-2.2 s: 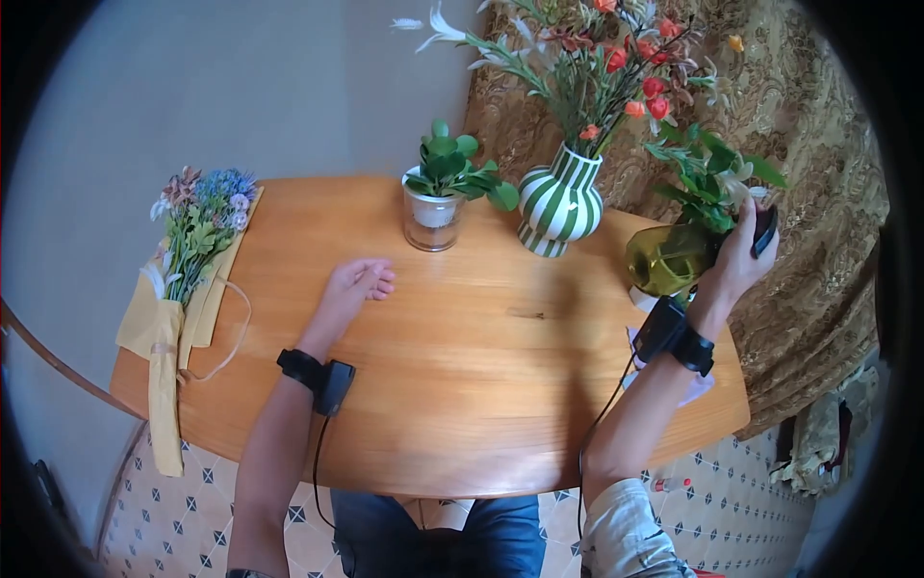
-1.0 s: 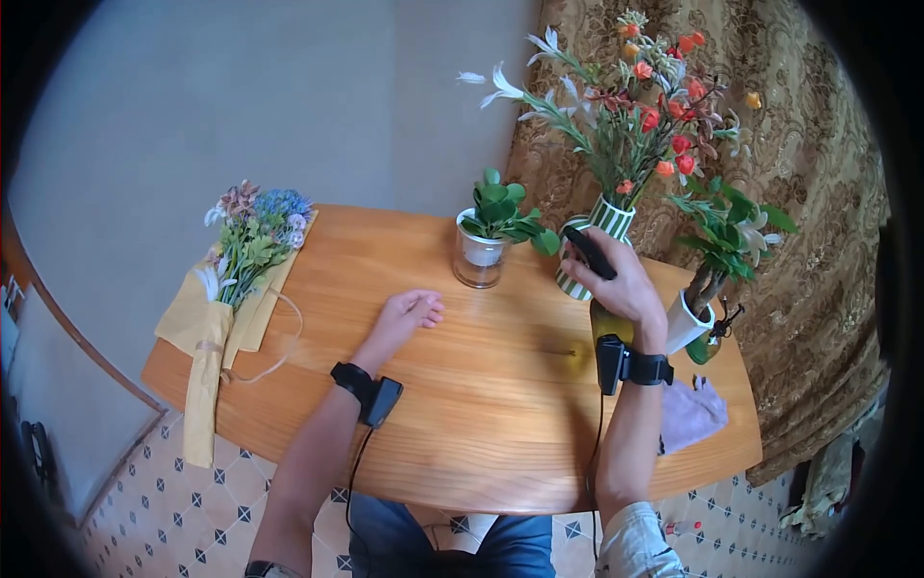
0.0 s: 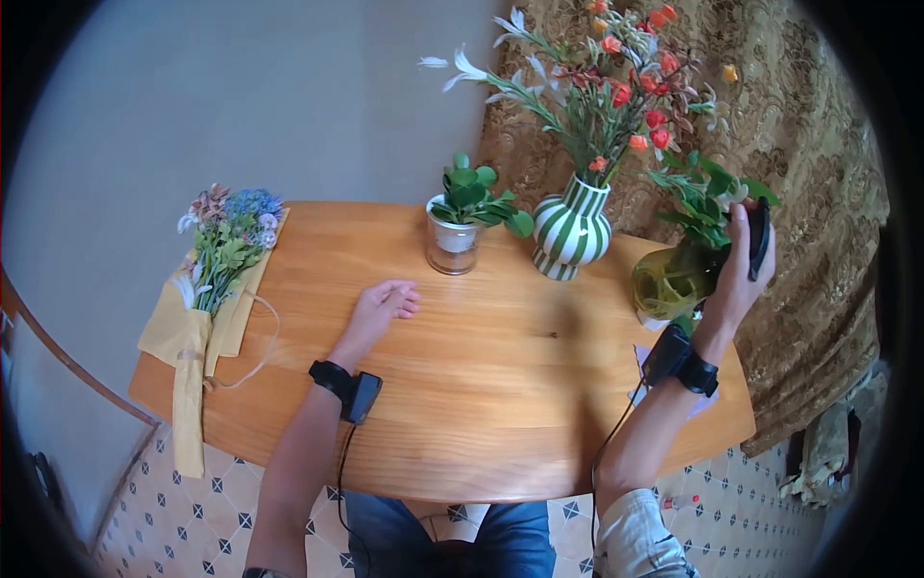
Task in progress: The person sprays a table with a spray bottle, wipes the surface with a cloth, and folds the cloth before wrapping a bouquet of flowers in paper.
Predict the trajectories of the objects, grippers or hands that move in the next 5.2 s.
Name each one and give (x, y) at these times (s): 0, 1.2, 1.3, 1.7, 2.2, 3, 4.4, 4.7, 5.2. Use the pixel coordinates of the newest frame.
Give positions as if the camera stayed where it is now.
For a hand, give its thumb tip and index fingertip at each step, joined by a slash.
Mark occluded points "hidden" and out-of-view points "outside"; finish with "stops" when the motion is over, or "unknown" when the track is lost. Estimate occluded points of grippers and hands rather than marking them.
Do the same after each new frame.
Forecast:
yellow-green spray bottle with black trigger: (681, 279) (726, 330) (724, 327) stops
purple cleaning cloth: (699, 400) (699, 400) (699, 400) (699, 400) (699, 400) (596, 361) (609, 255) (592, 259) (558, 287)
right hand: (742, 210)/(747, 202) (756, 290)/(757, 288) (754, 287)/(753, 283) (744, 288)/(742, 288) (735, 328)/(752, 329) (648, 314)/(643, 305) (637, 236)/(639, 225) (615, 232)/(602, 225) (590, 274)/(583, 275)

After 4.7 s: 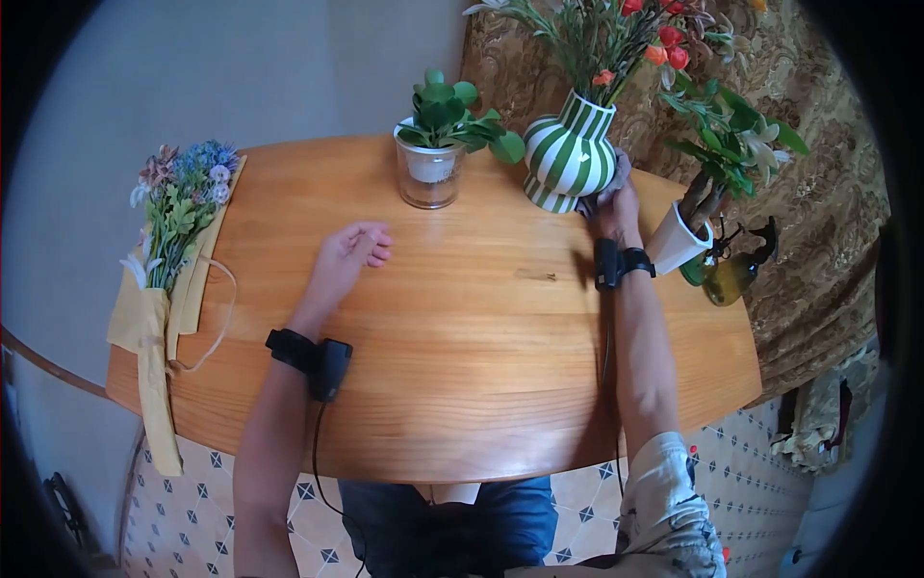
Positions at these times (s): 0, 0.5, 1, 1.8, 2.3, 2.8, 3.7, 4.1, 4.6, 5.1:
purple cleaning cloth: (609, 188) (582, 210) (460, 220) (557, 256) (538, 270) (526, 270) (582, 276) stops
left hand: (374, 231)/(386, 230) (374, 231)/(386, 230) (380, 231)/(391, 231) (379, 232)/(390, 235) (381, 230)/(391, 234) (382, 230)/(393, 230) (377, 229)/(389, 234) (372, 230)/(381, 229) (394, 228)/(391, 233) (381, 230)/(380, 239)
right hand: (620, 161)/(605, 152) (593, 207)/(584, 208) (457, 215)/(470, 184) (572, 270)/(570, 252) (547, 288)/(543, 266) (530, 271)/(524, 247) (592, 273)/(591, 253) (593, 272)/(593, 251) (594, 277)/(592, 257) (592, 277)/(592, 259)

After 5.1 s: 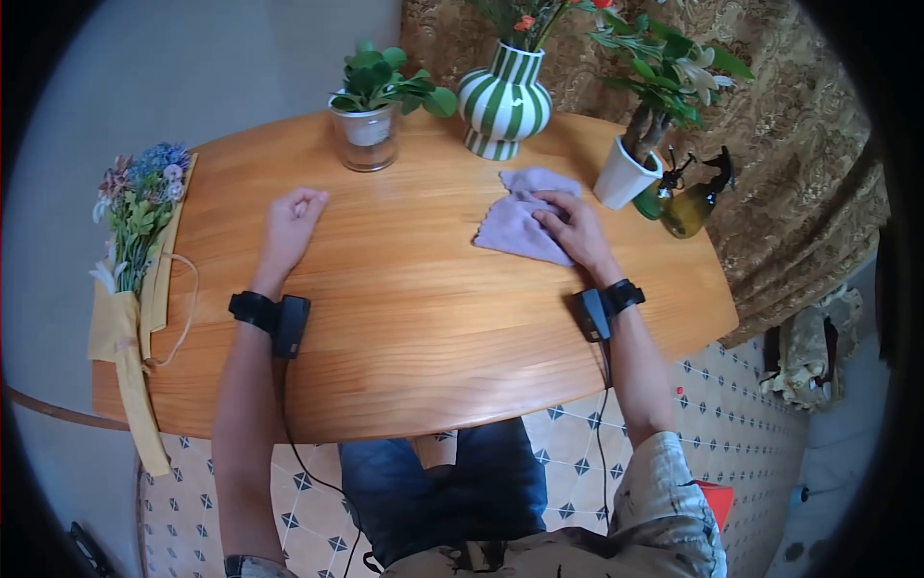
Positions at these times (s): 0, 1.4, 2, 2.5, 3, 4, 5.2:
purple cleaning cloth: (525, 220) (397, 231) (279, 268) (279, 329) (274, 226) (270, 198) (315, 261)
left hand: (323, 196)/(324, 205) (435, 270)/(415, 213) (294, 297)/(304, 252) (301, 363)/(298, 309) (305, 207)/(284, 187) (304, 175)/(283, 159) (345, 289)/(337, 249)
right hand: (538, 216)/(537, 199) (519, 161)/(506, 162) (517, 164)/(505, 168) (512, 166)/(500, 170) (507, 169)/(498, 175) stops

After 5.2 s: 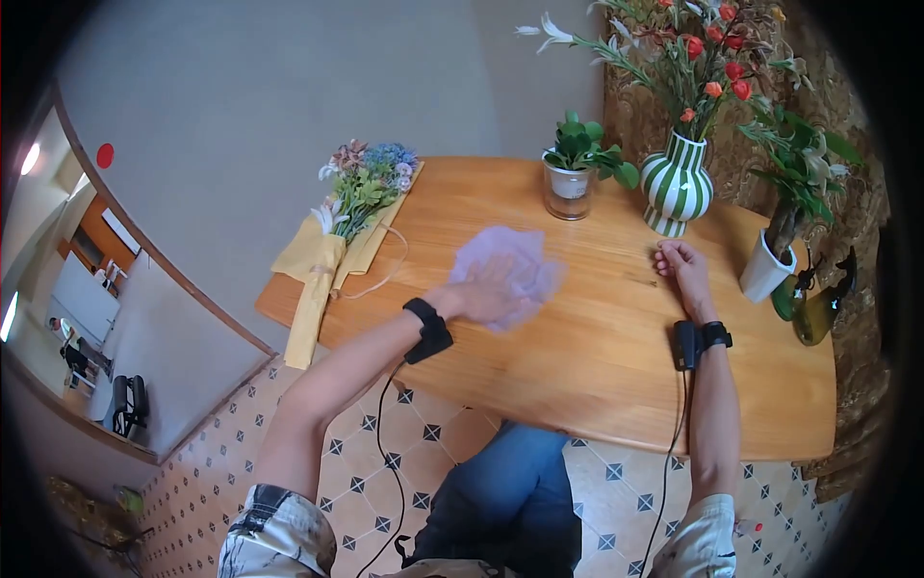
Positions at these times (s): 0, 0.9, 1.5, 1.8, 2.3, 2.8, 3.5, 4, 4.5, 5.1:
purple cleaning cloth: (505, 273) (560, 282) (607, 326) (600, 315) (600, 315) (600, 315) (600, 315) (600, 315) (591, 305) (606, 284)
left hand: (521, 300)/(525, 270) (584, 308)/(592, 273) (632, 333)/(639, 305) (599, 257)/(607, 254) (524, 207)/(534, 218) (523, 206)/(525, 222) (531, 213)/(533, 229) stops
right hand: (666, 244)/(659, 247) (664, 247)/(657, 248) (662, 247)/(655, 249) (662, 247)/(655, 249) (666, 244)/(660, 246) (776, 236)/(770, 232) (815, 302)/(819, 297) (800, 298)/(800, 290) (593, 317)/(596, 275) (612, 280)/(609, 264)

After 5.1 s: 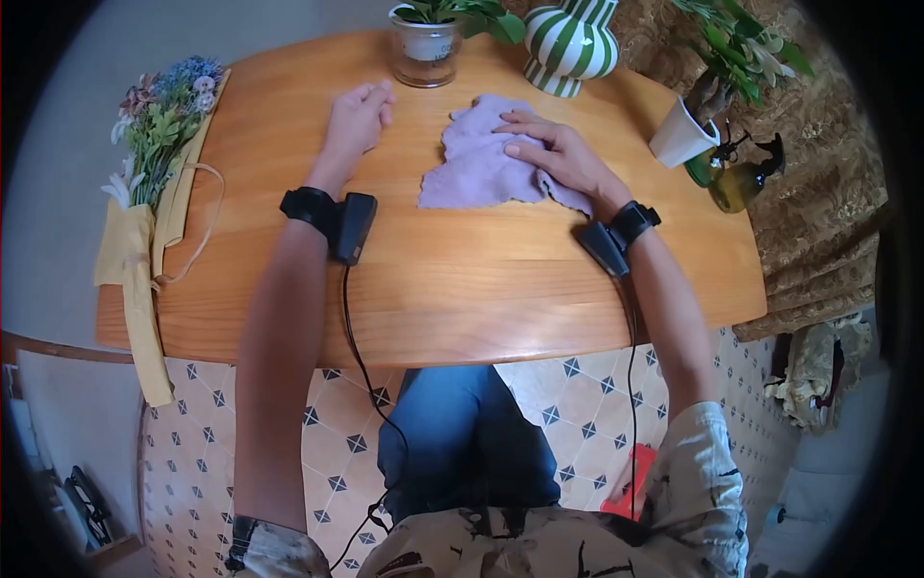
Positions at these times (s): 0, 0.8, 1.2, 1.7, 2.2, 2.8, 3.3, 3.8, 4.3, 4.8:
purple cleaning cloth: (498, 159) (565, 123) (526, 145) (505, 131) (285, 134) (535, 197) (340, 138) (434, 163) (476, 200) (476, 200)
left hand: (386, 83)/(391, 101) (394, 86)/(398, 107) (480, 100)/(476, 97) (547, 182)/(541, 142) (327, 148)/(327, 128) (585, 280)/(590, 233) (370, 164)/(354, 135) (510, 203)/(497, 163) (402, 76)/(448, 85) (438, 84)/(462, 97)
right hand: (512, 153)/(500, 134) (610, 113)/(607, 119) (582, 108)/(554, 116) (607, 103)/(591, 109) (600, 103)/(584, 111) (597, 105)/(582, 114) (596, 106)/(581, 114) (591, 107)/(577, 114) stops

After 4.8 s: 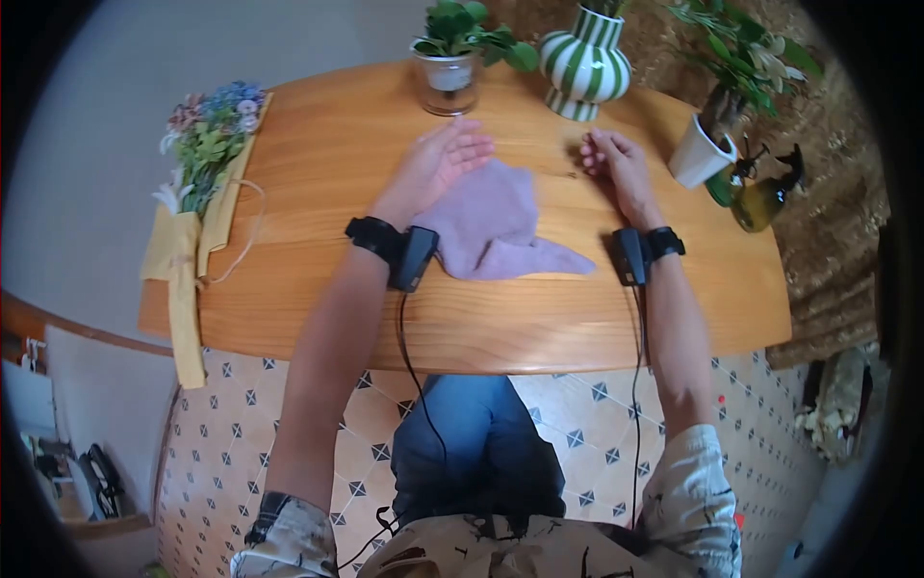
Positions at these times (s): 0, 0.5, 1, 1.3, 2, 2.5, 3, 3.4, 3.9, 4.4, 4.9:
purple cleaning cloth: (491, 224) (491, 224) (480, 212) (490, 204) (491, 194) (582, 214) (732, 249) (714, 258) (621, 230) (594, 169) (466, 153)
left hand: (448, 114)/(472, 124) (421, 111)/(429, 130) (408, 106)/(420, 131) (403, 109)/(410, 131) (408, 108)/(411, 130) (405, 111)/(416, 132) (412, 119)/(420, 124) (414, 119)/(421, 122) (418, 122)/(422, 124) (422, 116)/(423, 119) (412, 112)/(421, 120)
right hand: (594, 132)/(585, 141) (561, 126)/(552, 136) (481, 231)/(480, 207) (508, 180)/(515, 183) (484, 148)/(485, 143) (578, 209)/(574, 191) (734, 236)/(734, 230) (723, 238)/(729, 231) (613, 177)/(617, 175) (597, 127)/(606, 127) (461, 96)/(449, 97)

